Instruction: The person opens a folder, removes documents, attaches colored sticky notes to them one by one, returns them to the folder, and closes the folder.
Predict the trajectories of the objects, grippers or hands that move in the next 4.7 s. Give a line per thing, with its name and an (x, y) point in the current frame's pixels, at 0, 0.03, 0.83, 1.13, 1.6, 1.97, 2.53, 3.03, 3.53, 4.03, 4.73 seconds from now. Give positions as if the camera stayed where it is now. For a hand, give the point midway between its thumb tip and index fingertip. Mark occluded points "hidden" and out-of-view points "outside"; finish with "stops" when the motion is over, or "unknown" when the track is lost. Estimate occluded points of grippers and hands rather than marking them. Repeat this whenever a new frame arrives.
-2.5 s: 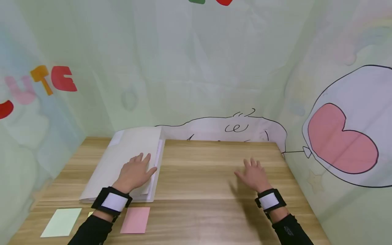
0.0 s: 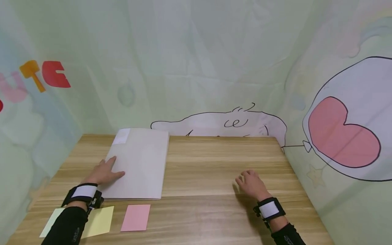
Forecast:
white folder with metal clip: (136, 163) (136, 163) (150, 164) (155, 165) (164, 167) (172, 168) (179, 168) (188, 169) (195, 170) (202, 170) (206, 169)
left hand: (115, 164) (115, 165) (127, 167) (133, 168) (141, 169) (149, 170) (156, 171) (165, 172) (171, 172) (179, 172) (185, 190)

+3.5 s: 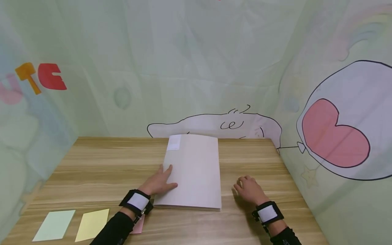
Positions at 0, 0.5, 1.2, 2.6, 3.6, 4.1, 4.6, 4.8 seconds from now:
white folder with metal clip: (191, 171) (198, 171) (202, 170) (198, 168) (182, 169) (175, 170) stops
left hand: (168, 174) (175, 174) (182, 191) (171, 186) (161, 180) (146, 181) (132, 177) (117, 173)
right hand: (229, 182) (230, 181) (228, 182) (214, 189) stops

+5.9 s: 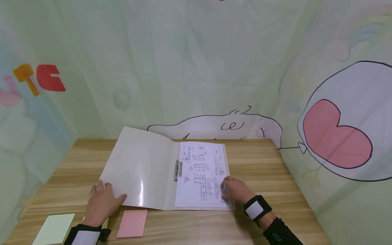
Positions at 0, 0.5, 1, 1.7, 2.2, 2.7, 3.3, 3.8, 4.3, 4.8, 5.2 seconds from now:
left hand: (111, 190) (142, 187) (162, 176) (171, 173) (171, 173) (170, 176) (170, 171) (170, 165) (173, 157) (174, 151) (173, 150)

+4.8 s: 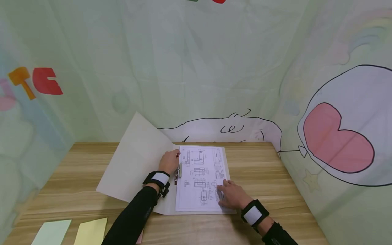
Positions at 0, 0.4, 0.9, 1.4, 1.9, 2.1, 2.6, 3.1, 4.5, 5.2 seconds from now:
white folder with metal clip: (170, 175) (171, 175) (171, 175) (171, 176) (169, 176) (169, 176) (169, 176) (170, 175) (160, 174) (141, 173)
stack of printed technical drawings: (202, 178) (202, 178) (202, 178) (202, 178) (202, 178) (202, 178) (202, 178) (202, 178) (208, 177) (211, 176)
left hand: (173, 154) (172, 153) (173, 157) (174, 165) (171, 185) (166, 195) (145, 219) (148, 200) (130, 186) (106, 186)

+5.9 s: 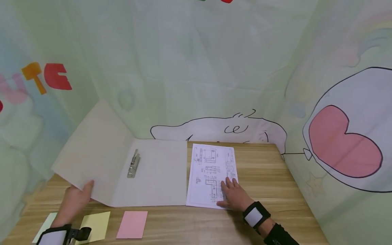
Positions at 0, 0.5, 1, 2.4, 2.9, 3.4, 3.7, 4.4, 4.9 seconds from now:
white folder with metal clip: (126, 169) (116, 169) (106, 169) (80, 168) stops
left hand: (86, 180) (74, 178) (60, 180) (26, 177) (23, 191) (67, 199) (106, 200) (131, 216) (130, 215)

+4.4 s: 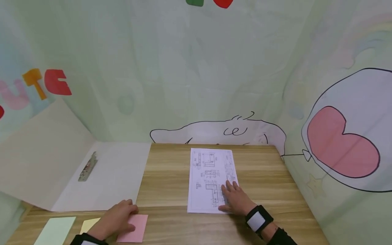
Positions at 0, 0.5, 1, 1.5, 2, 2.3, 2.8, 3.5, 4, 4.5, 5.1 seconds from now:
pink sticky note pad: (134, 228) (133, 228) (135, 221) (132, 218) (148, 210) (177, 207) (190, 208) (191, 203) (190, 205) (191, 206) (190, 210)
left hand: (131, 220) (130, 219) (131, 214) (128, 208) (146, 198) (173, 198) (189, 194) (186, 183) (185, 184) (185, 184) (187, 195)
right hand: (212, 196) (212, 195) (212, 196) (212, 196) (206, 196) (185, 206) (188, 210) (189, 200) (188, 204) (188, 209) (191, 214)

